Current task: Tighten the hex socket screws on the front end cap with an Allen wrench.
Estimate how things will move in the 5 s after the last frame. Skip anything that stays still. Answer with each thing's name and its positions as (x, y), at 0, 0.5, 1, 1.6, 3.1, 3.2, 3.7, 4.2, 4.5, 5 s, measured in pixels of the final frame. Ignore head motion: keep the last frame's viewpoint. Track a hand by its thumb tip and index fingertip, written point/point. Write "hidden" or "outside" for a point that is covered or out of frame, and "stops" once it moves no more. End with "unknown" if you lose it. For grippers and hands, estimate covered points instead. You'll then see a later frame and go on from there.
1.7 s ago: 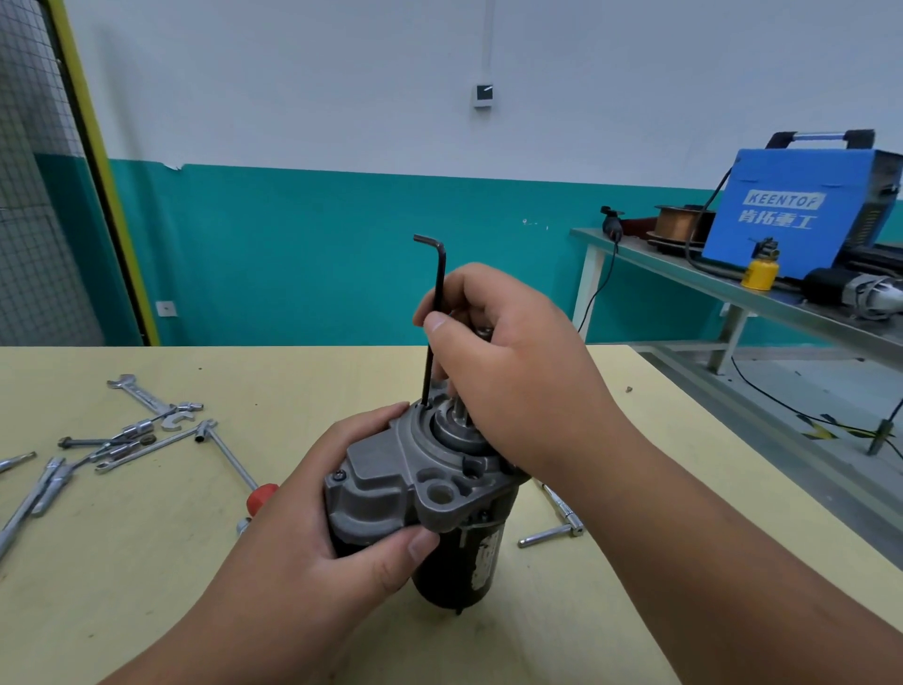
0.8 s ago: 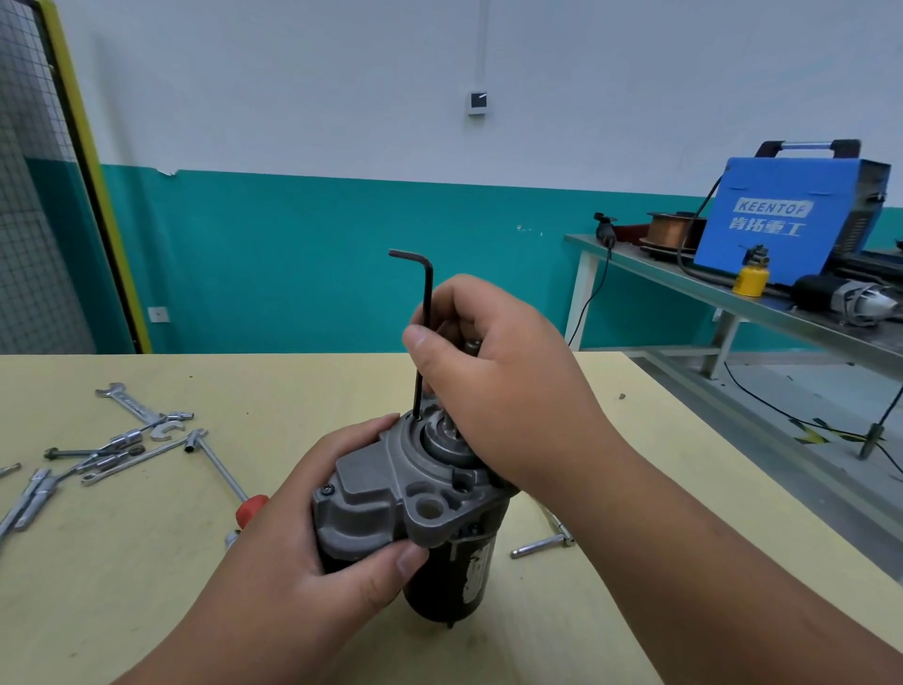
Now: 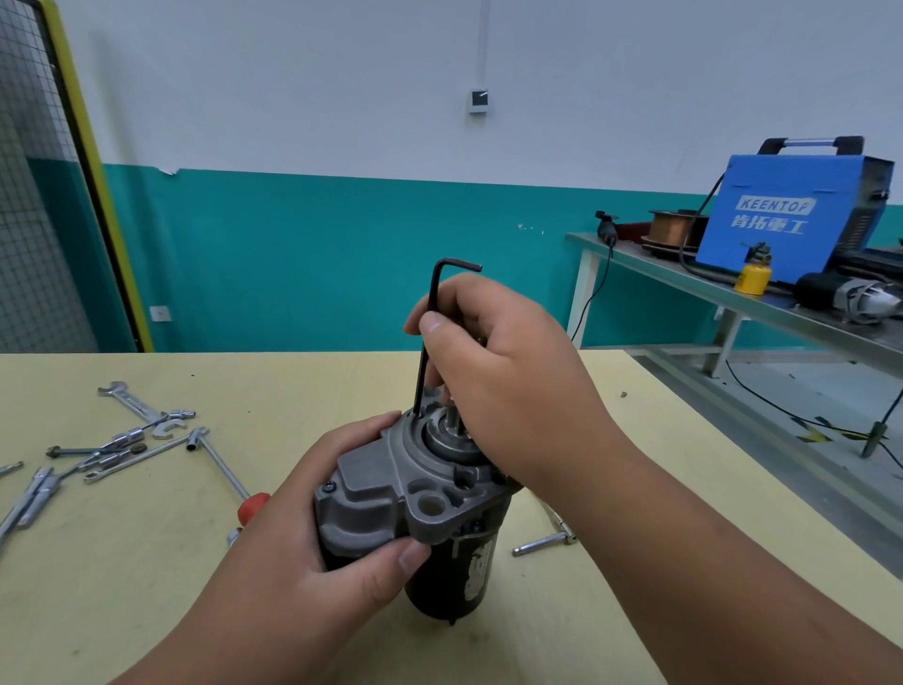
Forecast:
right hand: (426, 319)/(413, 339) (426, 318)/(409, 337) (426, 319)/(417, 345) (422, 319)/(425, 352) (421, 322)/(425, 351) (416, 323)/(428, 349) (418, 323)/(421, 347) (423, 319)/(419, 344) (417, 322)/(428, 347) (421, 323)/(420, 344)

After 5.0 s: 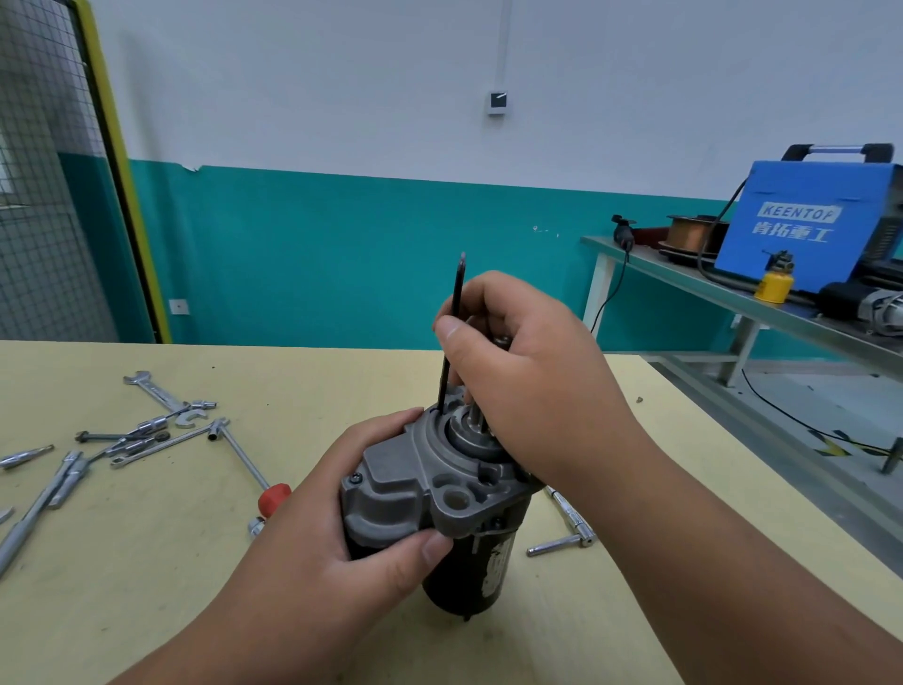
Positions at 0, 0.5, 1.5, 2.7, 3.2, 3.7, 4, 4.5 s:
right hand: (447, 321)/(446, 342) (438, 321)/(461, 351) (442, 319)/(449, 348) (444, 323)/(448, 351) (444, 324)/(446, 352) (444, 324)/(448, 353) (445, 326)/(449, 354) (437, 323)/(459, 355)

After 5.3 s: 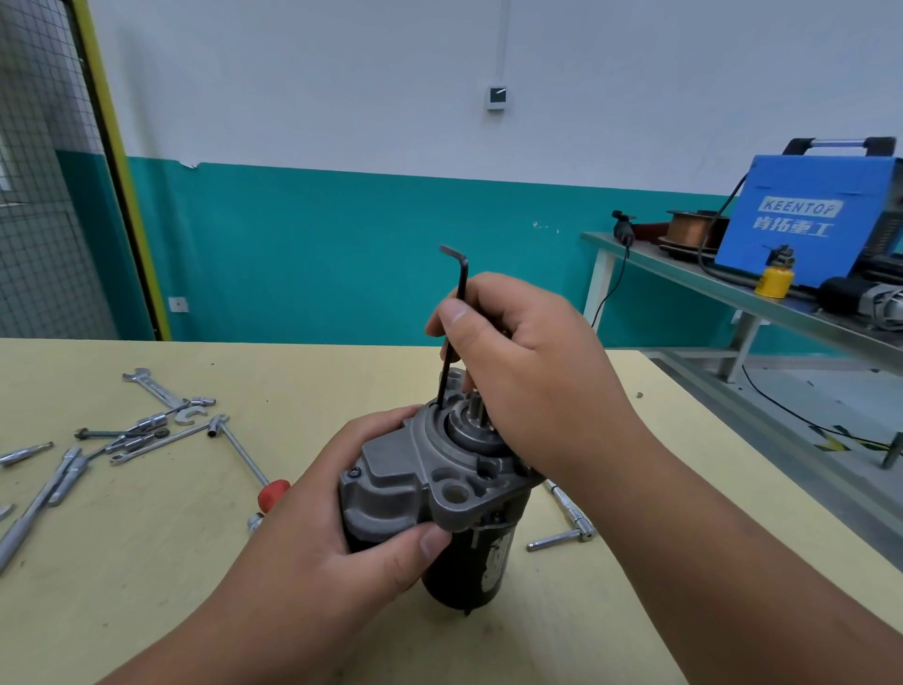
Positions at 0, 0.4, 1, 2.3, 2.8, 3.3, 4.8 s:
right hand: (452, 306)/(444, 345) (446, 312)/(444, 341) (450, 309)/(434, 332) (435, 317)/(448, 345) stops

